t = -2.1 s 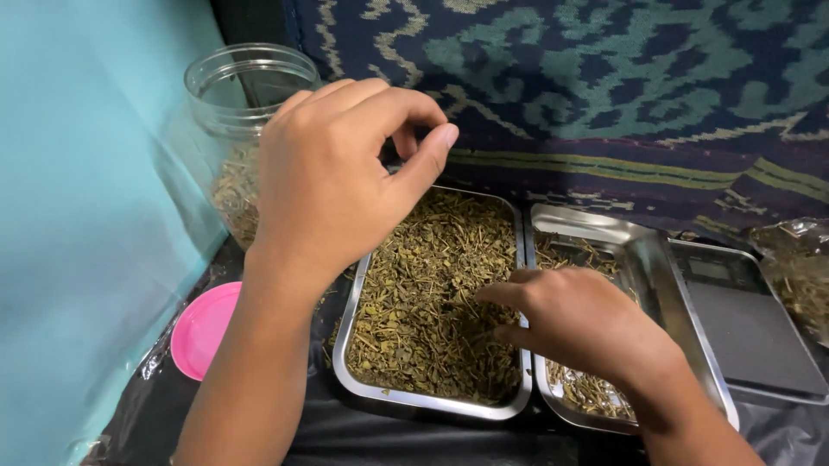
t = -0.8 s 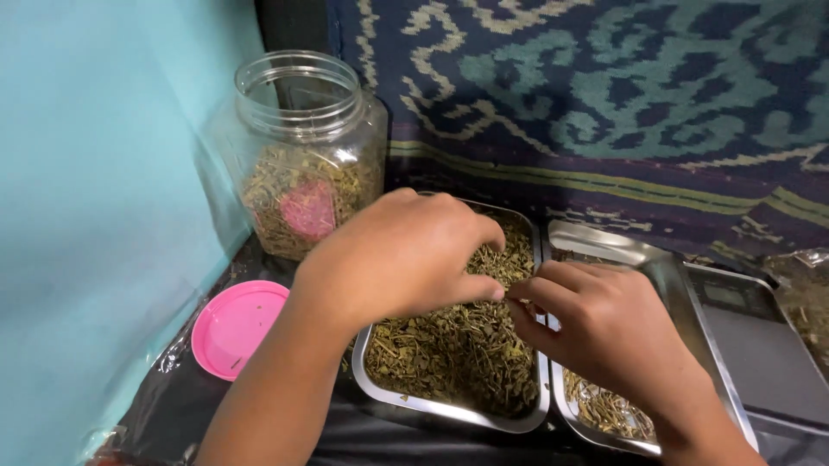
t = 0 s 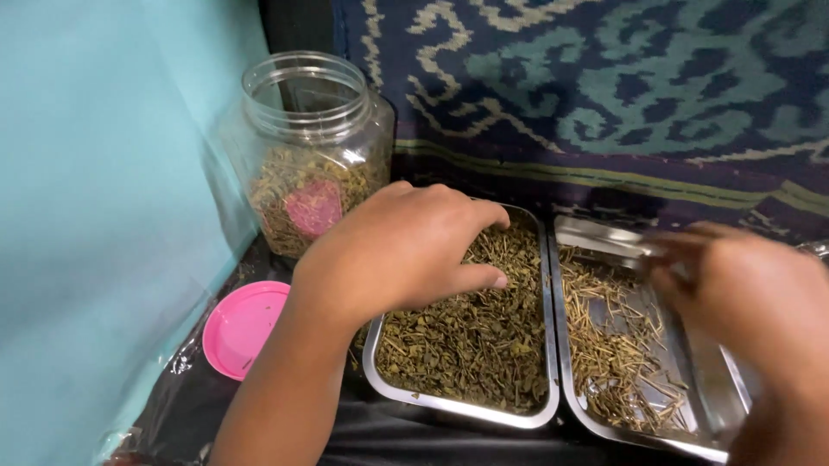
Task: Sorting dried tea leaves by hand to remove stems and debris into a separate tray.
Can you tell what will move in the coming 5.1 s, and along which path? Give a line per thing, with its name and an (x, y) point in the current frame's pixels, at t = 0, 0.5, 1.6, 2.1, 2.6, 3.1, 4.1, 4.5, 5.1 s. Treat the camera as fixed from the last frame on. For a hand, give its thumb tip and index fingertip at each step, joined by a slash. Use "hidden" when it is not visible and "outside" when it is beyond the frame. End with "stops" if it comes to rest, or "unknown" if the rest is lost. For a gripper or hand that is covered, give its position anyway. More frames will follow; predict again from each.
yellow-green dried tea leaf: hidden hidden (542, 282) (541, 274) (547, 280) (553, 272) (352, 103) (331, 87) hidden
left hand: (502, 288)/(508, 218) (496, 274)/(492, 223) (542, 314)/(535, 276) (530, 264)/(502, 278) (536, 271)/(527, 279) (543, 277)/(548, 267) (332, 115)/(326, 142) (321, 96)/(323, 79) (468, 165)/(460, 161)
right hand: (657, 272)/(663, 257) (572, 329)/(568, 263) (547, 297)/(550, 275) (559, 287)/(549, 258) (564, 288)/(550, 253) (562, 282)/(570, 266) (558, 295)/(560, 267) (539, 299)/(553, 272) (499, 361)/(486, 336)

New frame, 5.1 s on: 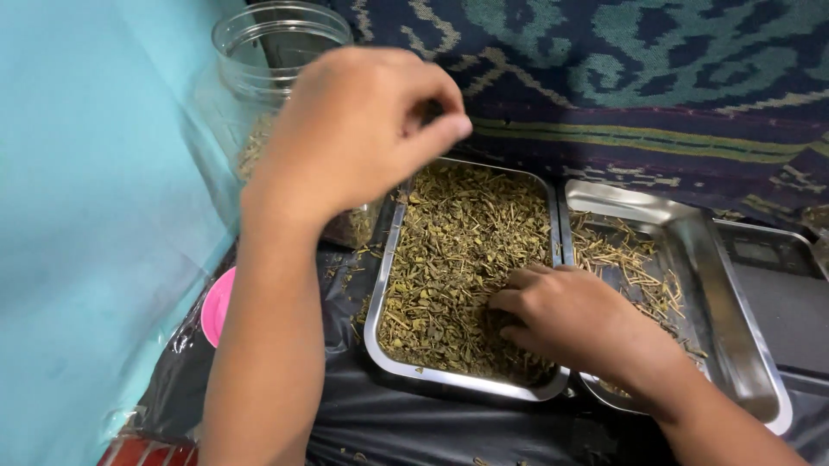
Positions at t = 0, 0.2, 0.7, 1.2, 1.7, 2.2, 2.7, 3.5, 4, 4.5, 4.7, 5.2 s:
left hand: (468, 122)/(459, 119) (473, 154)/(469, 146) (509, 218)/(510, 162) (556, 263)/(574, 190) (513, 251)/(520, 188) (534, 276)/(526, 225) (526, 269)/(525, 215) (517, 260)/(519, 202) (517, 260)/(524, 196) (517, 264)/(515, 206) stops
right hand: (507, 334)/(493, 309) (506, 327)/(523, 323) (523, 298)/(532, 288) (540, 286)/(565, 280) (504, 325)/(471, 296) (523, 301)/(510, 299) (490, 371)/(455, 325) (523, 329)/(484, 303) (504, 365)/(464, 307) (532, 329)/(499, 282) (524, 332)/(515, 277) (527, 331)/(499, 303)

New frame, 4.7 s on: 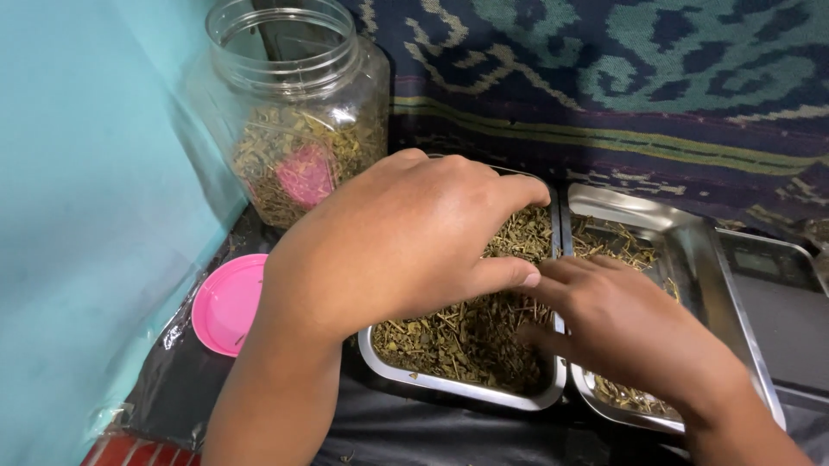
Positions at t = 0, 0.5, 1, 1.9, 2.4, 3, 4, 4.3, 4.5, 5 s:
left hand: (524, 278)/(525, 217) (523, 275)/(519, 220) (523, 278)/(525, 215) (537, 285)/(518, 243) (544, 294)/(533, 251) (544, 298)/(536, 254) (551, 304)/(539, 266) (555, 309)/(544, 264) (551, 308)/(539, 268) (550, 306)/(537, 278)
right hand: (523, 340)/(515, 283) (525, 339)/(498, 309) (527, 312)/(520, 317) (530, 283)/(530, 268) (534, 291)/(533, 289) (523, 295)/(546, 298) (505, 316)/(539, 319) (502, 315)/(529, 311) (504, 314)/(531, 315) (510, 314)/(531, 320)

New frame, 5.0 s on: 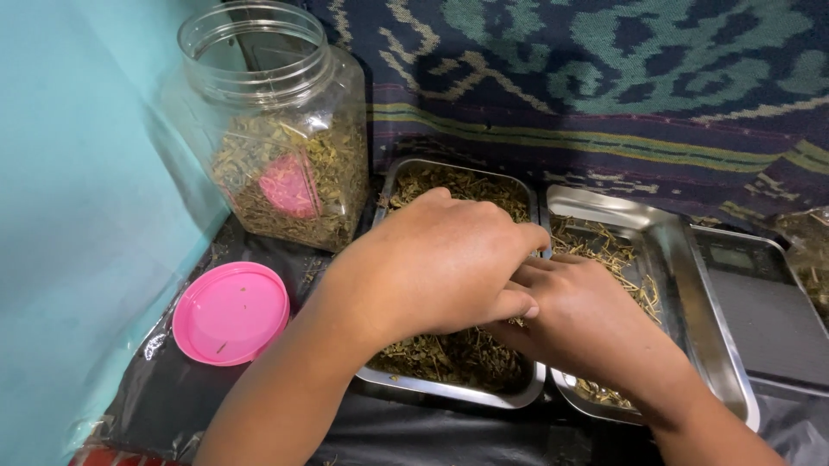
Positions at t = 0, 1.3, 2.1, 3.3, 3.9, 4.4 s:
short brown tea stem: hidden hidden hidden (578, 252) (578, 243) (619, 240)
left hand: (526, 303)/(514, 275) (532, 309)/(521, 265) (533, 314)/(514, 272) (573, 269)/(538, 253) (577, 258)/(527, 262) (562, 272)/(535, 253)
right hand: (492, 313)/(512, 317) (498, 341)/(507, 312) (527, 317)/(527, 340) (584, 265)/(595, 249) (580, 259)/(590, 249) (623, 248)/(594, 272)

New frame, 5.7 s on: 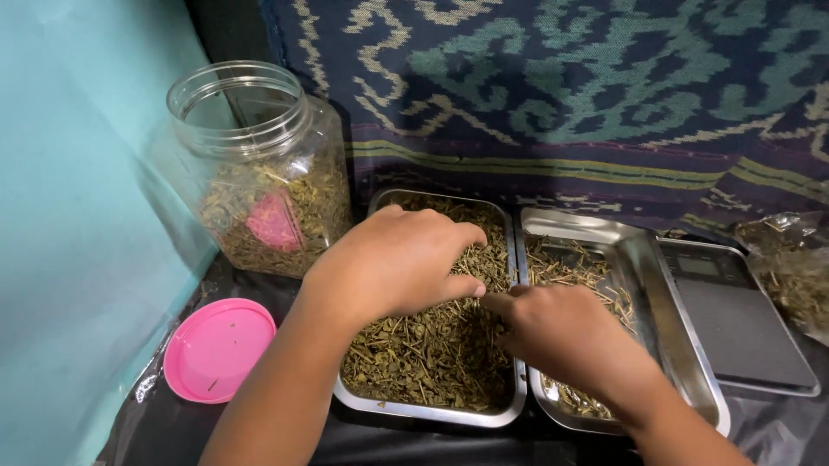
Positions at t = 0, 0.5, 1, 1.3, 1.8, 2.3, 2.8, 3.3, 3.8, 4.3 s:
small green dried tea leaf: hidden hidden (509, 274) (506, 270) (291, 78) hidden hidden hidden hidden hidden
small green dried tea leaf: hidden hidden hidden hidden hidden hidden hidden hidden (496, 280) (505, 262)
left hand: (481, 292)/(479, 242) (482, 299)/(480, 259) (502, 278)/(486, 282) (489, 269)/(457, 284) (281, 110)/(292, 118) (315, 85)/(286, 56) (461, 229)/(459, 195) (469, 254)/(469, 210) (491, 289)/(485, 265) (492, 264)/(486, 269)
right hand: (517, 330)/(484, 300) (507, 305)/(504, 300) (506, 284)/(522, 272) (512, 274)/(526, 269) (514, 283)/(530, 282) (505, 318)/(507, 281) (514, 311)/(521, 313) (499, 312)/(486, 295) (502, 291)/(509, 282) (523, 288)/(534, 264)

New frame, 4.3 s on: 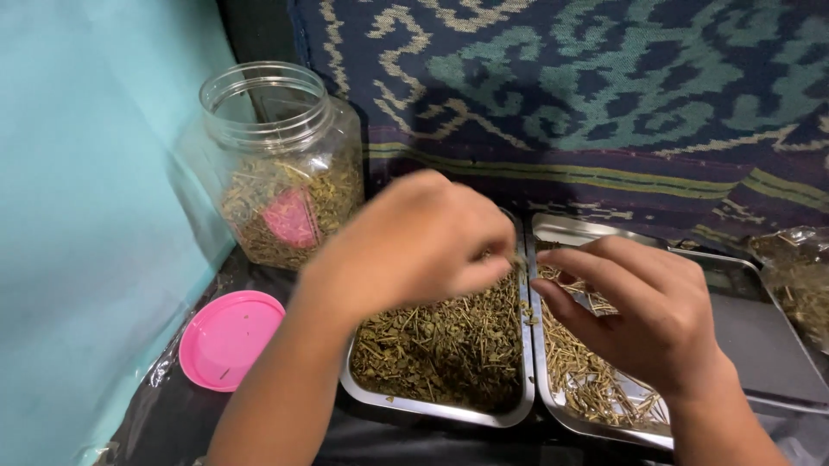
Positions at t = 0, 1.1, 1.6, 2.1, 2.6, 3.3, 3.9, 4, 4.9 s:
dark dried tea sprig: hidden hidden (502, 289) (509, 277) (516, 273) (523, 270) (526, 275) (543, 264) hidden
left hand: (504, 262)/(497, 267) (448, 247)/(450, 191) (476, 289)/(485, 238) (506, 278)/(493, 277) (514, 283)/(496, 275) (516, 280)/(503, 276) (520, 289)/(512, 277) (497, 268)/(484, 258) (310, 77)/(284, 52)
right hand: (534, 286)/(545, 263) (500, 351)/(479, 332) (495, 293)/(506, 282) (508, 283)/(520, 274) (514, 285)/(522, 273) (527, 280)/(527, 268) (540, 277)/(539, 269) (545, 273)/(548, 263) (507, 283)/(510, 276)

